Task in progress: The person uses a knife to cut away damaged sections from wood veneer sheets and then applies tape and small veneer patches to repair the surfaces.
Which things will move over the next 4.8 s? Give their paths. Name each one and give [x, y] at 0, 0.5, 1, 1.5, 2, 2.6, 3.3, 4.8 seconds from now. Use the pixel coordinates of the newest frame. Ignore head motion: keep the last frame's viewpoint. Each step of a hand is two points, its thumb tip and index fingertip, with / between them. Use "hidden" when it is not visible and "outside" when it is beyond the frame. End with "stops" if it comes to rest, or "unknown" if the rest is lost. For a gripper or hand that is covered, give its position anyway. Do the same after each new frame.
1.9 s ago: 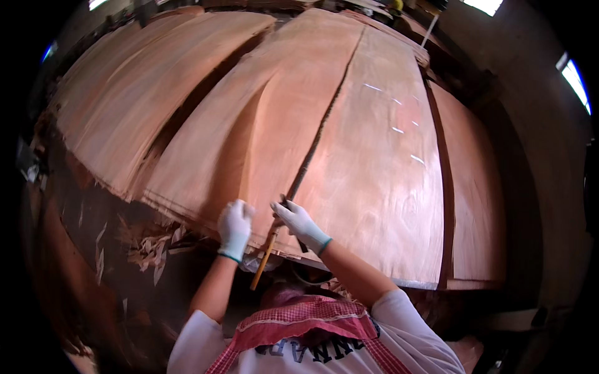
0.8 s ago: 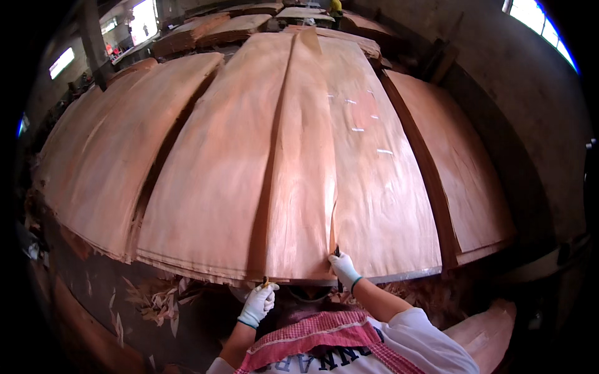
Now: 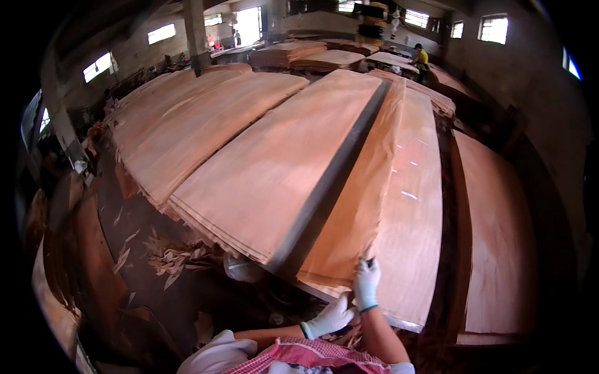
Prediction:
large taped veneer sheet: [388, 182] [470, 221] [510, 238] [530, 254] [535, 258] [532, 263] [521, 264] [512, 284]
long bamboo stick: [384, 192] [503, 330] [524, 347] [546, 333] hidden hidden hidden [538, 333]
black knife: [369, 266] [506, 308] [534, 318] [552, 311] [553, 316] [556, 307] [549, 308] [541, 313]
left hand: [358, 308]/[357, 295] [403, 298]/[412, 301] [451, 309]/[454, 309] [457, 295]/[454, 293] [482, 311]/[475, 309] [488, 308]/[483, 308] [480, 326]/[477, 326] [474, 327]/[472, 328]
right hand: [362, 257]/[360, 262] [509, 293]/[504, 293] [530, 316]/[529, 320] [550, 310]/[549, 312] [551, 315]/[550, 316] [555, 306]/[556, 305] [549, 308]/[550, 307] [540, 313]/[541, 314]

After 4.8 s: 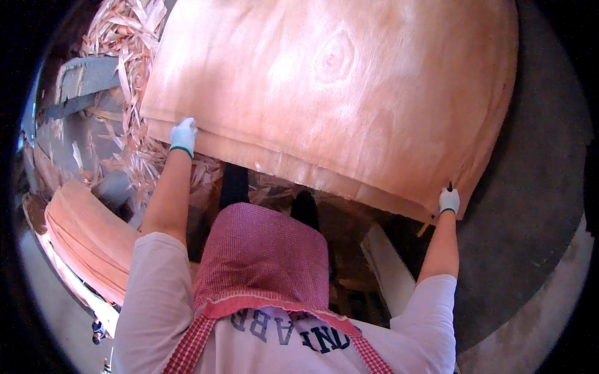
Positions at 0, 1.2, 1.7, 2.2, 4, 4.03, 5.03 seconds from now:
large taped veneer sheet: [337, 47] [409, 15] [397, 14] [396, 9] [426, 72] [423, 71] [414, 40]
long bamboo stick: [424, 229] [481, 191] [504, 152] [521, 157] [407, 19] [402, 21] [368, 18]
black knife: [449, 188] [452, 248] [438, 277] hidden hidden hidden [449, 222]
left hand: [191, 117]/[191, 117] [242, 144]/[240, 119] [244, 146]/[240, 121] [243, 144]/[239, 121] [354, 93]/[348, 102] [349, 93]/[343, 102] [330, 97]/[325, 100]
right hand: [445, 187]/[450, 190] [453, 244]/[455, 249] [441, 274]/[441, 279] [435, 305]/[438, 306] [443, 217]/[440, 218] [444, 216]/[442, 218] [452, 219]/[451, 221]

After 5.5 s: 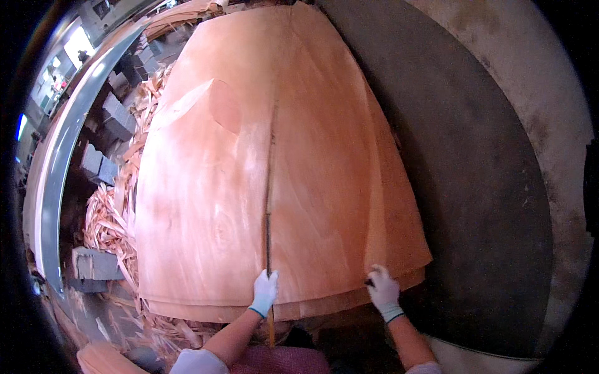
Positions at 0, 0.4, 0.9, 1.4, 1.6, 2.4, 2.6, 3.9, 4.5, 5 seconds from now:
large taped veneer sheet: [276, 154] [257, 147] [250, 146] [264, 152] [276, 149] [219, 132] stops
long bamboo stick: [270, 182] [272, 166] [279, 130] [289, 75] [282, 76] [255, 151] [200, 168] [98, 284] [80, 264] [62, 274]
black knife: [371, 282] [361, 288] [416, 272] [428, 269] [432, 269] [373, 330] [353, 346] [131, 296] [93, 287] [63, 267]
left hand: [276, 272]/[274, 278] [276, 251]/[272, 258] [283, 206]/[278, 203] [274, 144]/[271, 141] [259, 141]/[261, 137] [233, 258]/[227, 258] [204, 274]/[200, 275] [122, 359]/[125, 358] [102, 346]/[106, 347] unknown
right hand: [370, 287]/[373, 278] [354, 289]/[353, 286] [412, 271]/[418, 268] [426, 268]/[431, 268] [429, 269]/[433, 270] [373, 355]/[378, 354] [347, 347]/[355, 346] [115, 277]/[120, 283] [88, 281]/[91, 285] [61, 260]/[62, 265]

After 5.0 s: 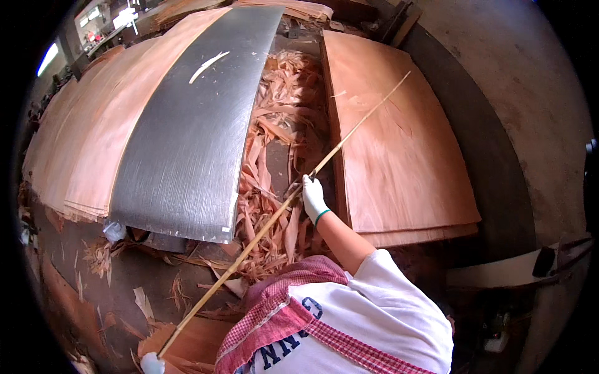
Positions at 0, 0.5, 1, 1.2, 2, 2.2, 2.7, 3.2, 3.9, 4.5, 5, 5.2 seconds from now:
large cracked veneer sheet: [126, 103] [126, 103] [126, 103] [126, 103] [126, 103] [126, 103] [126, 103] [126, 103] [126, 103] [126, 103] [127, 134] [131, 130]
long bamboo stick: [295, 194] [276, 218] [233, 203] [265, 206] [281, 213] [274, 216] [264, 207] [281, 169] [222, 255] [112, 234] [77, 188] [79, 169]
black knife: [304, 184] [257, 237] [226, 225] [249, 235] [260, 256] [255, 260] [260, 216] [321, 238] [277, 213] [127, 199] [112, 197] [101, 187]
small veneer scrap: [351, 97] [351, 97] [342, 83] [341, 79] hidden hidden hidden hidden hidden hidden hidden hidden
left hand: [164, 354]/[160, 352] [138, 365]/[134, 368] [196, 372]/[192, 371] [198, 369]/[194, 369] [212, 366]/[208, 369] [212, 366]/[209, 368] [210, 349]/[206, 350] [229, 249]/[226, 259] [217, 263]/[208, 262] [138, 366]/[135, 367] [84, 288]/[85, 293] [77, 263]/[78, 269]
right hand: [304, 175]/[297, 182] [252, 229]/[250, 236] [222, 224]/[223, 230] [243, 232]/[243, 238] [252, 257]/[254, 263] [246, 261]/[249, 267] [256, 216]/[253, 221] [320, 232]/[314, 237] [272, 190]/[266, 195] [116, 182]/[116, 185] [108, 198]/[111, 201] [98, 189]/[100, 189]

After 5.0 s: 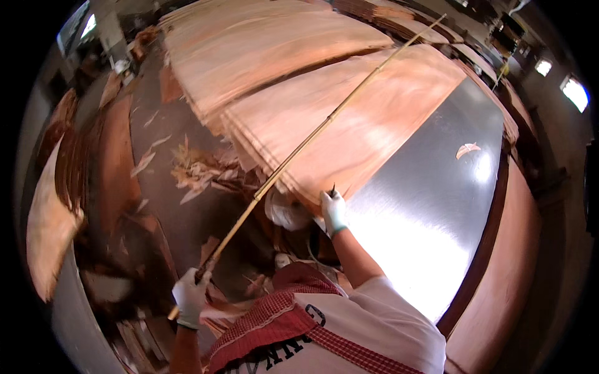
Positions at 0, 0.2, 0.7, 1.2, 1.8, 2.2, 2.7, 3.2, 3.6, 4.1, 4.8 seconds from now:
large cracked veneer sheet: [351, 117] [355, 106] [352, 88] [319, 67] [288, 36] [309, 57] [331, 76] [365, 108] [384, 120] [404, 134] [429, 157]
long bamboo stick: [304, 145] [318, 120] [267, 163] [249, 141] [250, 87] [287, 118] [336, 247] [399, 279] [384, 303] [390, 318] [406, 323]
black knife: [332, 194] [337, 177] [275, 120] [269, 109] [260, 85] [311, 89] [380, 209] [431, 240] [420, 266] [423, 291] [393, 336]
left hand: [209, 273]/[201, 276] [215, 227]/[208, 232] [256, 177]/[253, 179] [249, 148]/[243, 150] [228, 110]/[223, 114] [225, 96]/[246, 106] [226, 106]/[235, 111] [275, 134]/[276, 137] [279, 150]/[281, 151] [284, 159]/[285, 162] [307, 185]/[302, 166]
right hand: [326, 191]/[326, 195] [331, 175]/[331, 175] [272, 120]/[274, 125] [263, 103]/[269, 113] [258, 80]/[260, 86] [318, 71]/[314, 77] [372, 198]/[369, 205] [427, 236]/[424, 242] [417, 260]/[417, 267] [418, 283]/[419, 290] [392, 334]/[394, 338]

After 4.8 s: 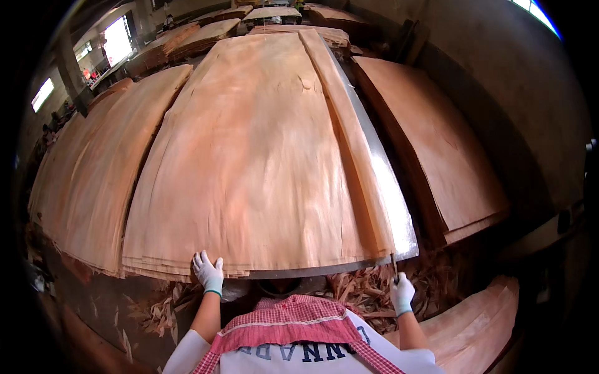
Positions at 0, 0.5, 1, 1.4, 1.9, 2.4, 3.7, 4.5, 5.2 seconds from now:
large cracked veneer sheet: [271, 150] [285, 154] [291, 152] [295, 160] [278, 162] [298, 152] stops
long bamboo stick: [393, 262] [413, 194] [422, 169] [311, 165] [201, 181] hidden hidden [159, 205] [159, 205]
black knife: [396, 279] [431, 283] [450, 261] [317, 259] [407, 246] [353, 255] [453, 339] [433, 202] [393, 109]
veneer patch strip: hidden hidden hidden hidden hidden hidden [484, 317] [424, 146] [379, 142]
left hand: [220, 260]/[203, 251] [218, 261]/[201, 251] [216, 260]/[199, 250] [280, 223]/[274, 218] [207, 268]/[205, 272] [211, 243]/[204, 231] [483, 331]/[474, 330] [425, 150]/[423, 146] [350, 172]/[338, 178]
right hand: [394, 279]/[398, 279] [430, 279]/[434, 281] [447, 258]/[452, 260] [316, 259]/[316, 257] [405, 244]/[410, 237] [351, 260]/[353, 253] [451, 338]/[456, 336] [476, 189]/[476, 194] [392, 110]/[389, 113]

